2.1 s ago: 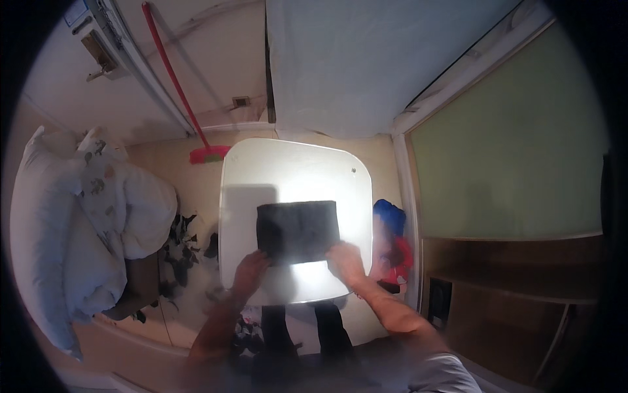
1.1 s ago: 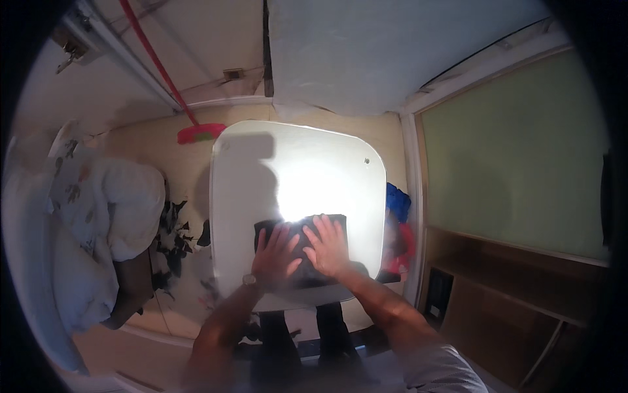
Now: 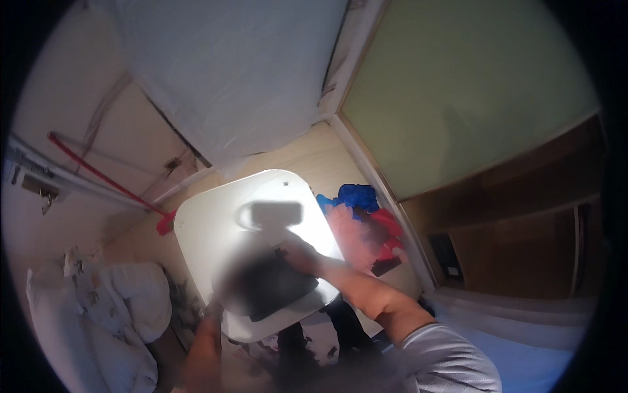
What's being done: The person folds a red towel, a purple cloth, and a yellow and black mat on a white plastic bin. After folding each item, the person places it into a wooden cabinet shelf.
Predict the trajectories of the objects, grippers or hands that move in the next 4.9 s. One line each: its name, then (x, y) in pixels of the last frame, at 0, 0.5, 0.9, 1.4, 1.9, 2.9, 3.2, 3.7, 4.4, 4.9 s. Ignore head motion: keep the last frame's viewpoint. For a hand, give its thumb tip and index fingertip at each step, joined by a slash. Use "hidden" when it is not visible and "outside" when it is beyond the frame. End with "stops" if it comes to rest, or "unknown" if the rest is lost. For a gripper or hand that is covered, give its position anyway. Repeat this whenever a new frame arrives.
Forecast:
folded dark gray cloth: (272, 283) (269, 281) (274, 283) (286, 300) (388, 324) hidden hidden (592, 241) (575, 227) (582, 233)
left hand: (245, 285)/(239, 277) (243, 284)/(236, 278) (250, 285)/(243, 275) (252, 294)/(249, 288) (367, 326)/(368, 318) unknown
right hand: (284, 255)/(283, 250) (282, 251)/(277, 243) (288, 260)/(285, 251) (308, 292)/(311, 283) (415, 331)/(421, 323) unknown

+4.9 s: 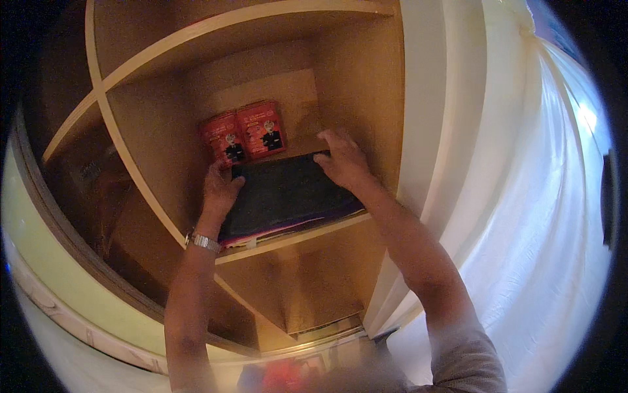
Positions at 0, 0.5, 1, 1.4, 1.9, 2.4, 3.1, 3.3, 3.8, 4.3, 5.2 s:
left hand: (243, 180)/(226, 163) (260, 231)/(257, 207) (260, 214)/(257, 196) (283, 196)/(264, 174) (286, 195)/(265, 175) (269, 177)/(255, 159) (273, 355)/(258, 337) outside outside outside outside
right hand: (319, 159)/(322, 143) (338, 206)/(332, 193) (321, 199)/(321, 178) (278, 182)/(288, 170) (295, 175)/(303, 162) (290, 178)/(297, 164) (297, 172)/(294, 154) (292, 165)/(291, 151) (279, 367)/(273, 357) outside outside

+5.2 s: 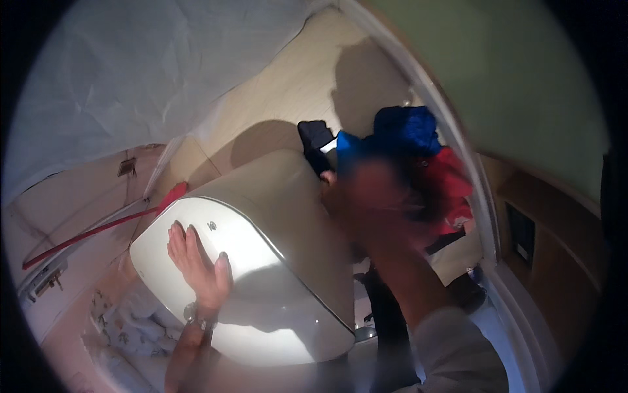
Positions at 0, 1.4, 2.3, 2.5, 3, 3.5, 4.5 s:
long dark gray garment: (317, 149) (355, 355) (285, 296) (265, 326) (221, 356) (224, 386) outside
left hand: (223, 256)/(189, 228) (224, 246)/(192, 224) (249, 337)/(246, 334) (237, 367)/(233, 366) outside outside outside
right hand: (326, 184)/(326, 175) (382, 381)/(372, 364) (315, 316)/(317, 307) (309, 326)/(317, 311) (247, 385)/(246, 370) outside unknown

